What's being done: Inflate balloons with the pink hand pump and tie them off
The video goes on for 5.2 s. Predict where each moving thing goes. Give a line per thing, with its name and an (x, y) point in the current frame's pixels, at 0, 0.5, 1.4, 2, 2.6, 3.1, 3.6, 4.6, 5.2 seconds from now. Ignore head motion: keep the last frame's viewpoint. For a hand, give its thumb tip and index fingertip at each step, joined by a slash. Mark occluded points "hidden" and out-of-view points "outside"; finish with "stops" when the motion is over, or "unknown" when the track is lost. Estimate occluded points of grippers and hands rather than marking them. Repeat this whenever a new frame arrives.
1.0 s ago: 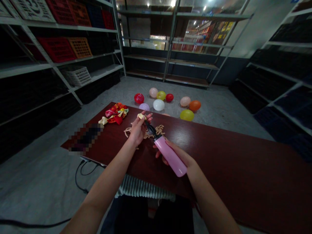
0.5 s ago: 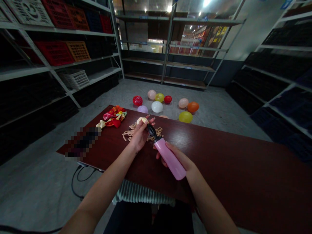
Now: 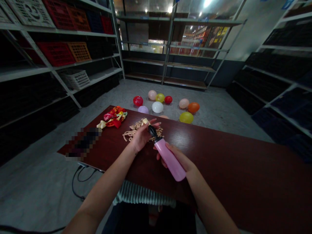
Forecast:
pink hand pump: (167, 155) (168, 156) (157, 148) (164, 134) (177, 131) (169, 134) (164, 136) (166, 135) (167, 135)
pale yellow balloon: (144, 122) (145, 124) (122, 110) (97, 88) (150, 99) (126, 106) (100, 102) (123, 109) (102, 103)
left hand: (149, 122)/(155, 120) (154, 125)/(156, 128) (132, 102)/(131, 113) (114, 84)/(120, 100) (163, 99)/(166, 114) (138, 101)/(145, 113) (113, 95)/(121, 107) (137, 104)/(143, 117) (116, 96)/(124, 108)
right hand: (166, 142)/(155, 149) (166, 144)/(156, 150) (159, 158)/(156, 152) (170, 140)/(170, 130) (177, 138)/(180, 130) (174, 140)/(175, 131) (171, 141)/(172, 134) stops

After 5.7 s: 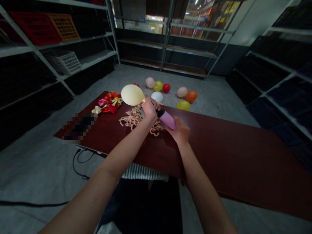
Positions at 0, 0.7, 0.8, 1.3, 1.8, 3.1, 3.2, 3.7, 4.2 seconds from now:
pink hand pump: (167, 118) (158, 122) (158, 121) (166, 118) (161, 119) (168, 124) (167, 123) (158, 126) (165, 124)
pale yellow balloon: (132, 95) (96, 92) (86, 84) (120, 76) (126, 95) (132, 94) (130, 96) (107, 97) (96, 70)
left hand: (146, 91)/(151, 103) (109, 84)/(118, 95) (103, 77)/(113, 90) (135, 74)/(142, 89) (138, 89)/(144, 102) (149, 92)/(153, 106) (148, 95)/(152, 107) (127, 95)/(128, 104) (118, 70)/(125, 85)
right hand: (169, 125)/(173, 118) (163, 126)/(167, 120) (163, 126)/(167, 120) (167, 125)/(172, 119) (164, 126)/(169, 119) (168, 130)/(173, 123) (167, 130)/(172, 123) (162, 132)/(166, 125) (165, 130)/(170, 123)

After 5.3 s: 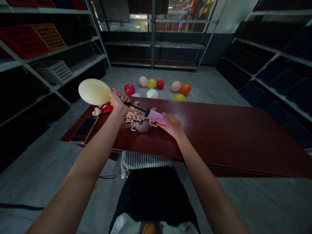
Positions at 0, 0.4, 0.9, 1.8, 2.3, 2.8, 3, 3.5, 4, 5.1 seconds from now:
pink hand pump: (155, 116) (161, 113) (163, 111) (157, 114) (167, 109) (158, 112) (156, 114) (163, 110) stops
pale yellow balloon: (95, 92) (83, 67) (129, 78) (81, 69) (130, 61) (119, 88) (107, 87) (87, 37) (132, 72) (83, 47)
left hand: (112, 87)/(118, 96) (106, 65)/(115, 79) (147, 81)/(150, 92) (111, 72)/(112, 82) (150, 69)/(152, 82) (139, 89)/(140, 97) (126, 86)/(130, 96) (116, 47)/(123, 67) (150, 77)/(153, 91) (119, 53)/(123, 72)
right hand: (158, 123)/(161, 115) (161, 120)/(165, 113) (162, 119)/(167, 112) (159, 121)/(163, 114) (165, 117)/(171, 111) (163, 120)/(164, 112) (163, 120)/(163, 114) (164, 119)/(167, 111) (166, 118)/(170, 111) (164, 120)/(167, 112)

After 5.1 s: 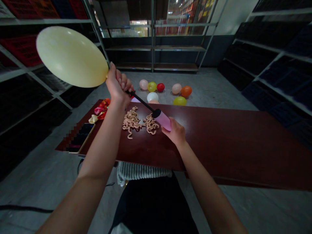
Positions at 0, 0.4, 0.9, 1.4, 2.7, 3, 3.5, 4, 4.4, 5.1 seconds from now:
pink hand pump: (161, 118) (163, 118) (154, 122) (156, 121) (154, 122) (156, 121) (165, 116) (154, 122) (153, 123) (164, 117)
pale yellow balloon: (73, 57) (125, 77) (104, 97) (51, 58) (88, 91) (58, 67) (114, 65) (109, 102) (74, 95) (111, 67)
left hand: (112, 62)/(117, 81) (147, 82)/(149, 96) (127, 96)/(128, 105) (97, 69)/(103, 86) (115, 91)/(116, 100) (99, 72)/(104, 88) (145, 72)/(147, 88) (132, 100)/(132, 108) (105, 92)/(107, 101) (141, 74)/(144, 90)
right hand: (162, 127)/(166, 118) (164, 125)/(168, 118) (160, 128)/(162, 121) (160, 127)/(163, 119) (159, 128)/(161, 121) (160, 128)/(163, 120) (165, 125)/(170, 117) (159, 128)/(162, 120) (158, 129)/(160, 121) (164, 125)/(168, 118)

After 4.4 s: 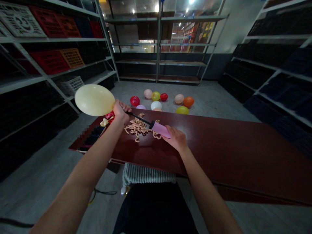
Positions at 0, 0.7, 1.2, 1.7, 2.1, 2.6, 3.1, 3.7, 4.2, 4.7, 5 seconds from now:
pink hand pump: (159, 129) (169, 123) (159, 127) (157, 130) (167, 124) (165, 124) (158, 130) (168, 123) (167, 123) (158, 129) (158, 129)
pale yellow balloon: (95, 100) (130, 80) (123, 106) (87, 99) (100, 65) (129, 90) (102, 106) (98, 57) (134, 85) (106, 109) (83, 99)
left hand: (119, 99)/(120, 107) (152, 86)/(153, 99) (142, 107)/(141, 114) (114, 100)/(115, 108) (133, 75)/(136, 90) (151, 98)/(151, 108) (127, 106)/(125, 113) (136, 72)/(138, 86) (155, 96)/(156, 105) (128, 104)/(131, 113) (108, 93)/(117, 104)
right hand: (163, 135)/(165, 127) (169, 131)/(173, 124) (164, 134)/(166, 127) (161, 137)/(163, 128) (166, 132)/(170, 125) (166, 132)/(170, 125) (162, 136)/(164, 128) (167, 132)/(172, 125) (167, 131)/(171, 125) (162, 135)/(165, 128) (163, 135)/(165, 127)

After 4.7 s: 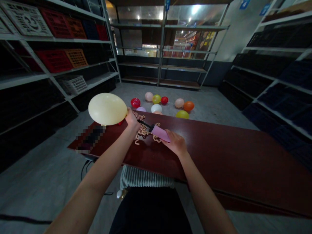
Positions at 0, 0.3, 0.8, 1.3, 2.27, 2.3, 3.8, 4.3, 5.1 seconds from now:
pink hand pump: (158, 132) (159, 131) (167, 126) (167, 126) (166, 127) (167, 126) (165, 127) (172, 123) (159, 130)
pale yellow balloon: (108, 109) (86, 98) (107, 82) (134, 90) (93, 72) (95, 71) (85, 69) (144, 77) (86, 94)
left hand: (130, 106)/(132, 114) (110, 94)/(118, 104) (128, 83)/(135, 93) (155, 97)/(157, 109) (128, 80)/(132, 91) (130, 79)/(134, 90) (125, 81)/(129, 93) (165, 90)/(165, 103) (120, 97)/(121, 103)
right hand: (162, 138)/(165, 131) (162, 138)/(165, 130) (167, 133)/(172, 127) (167, 134)/(172, 127) (165, 135)/(170, 128) (166, 134)/(171, 127) (165, 135)/(169, 129) (169, 132)/(175, 126) (162, 137)/(165, 130)

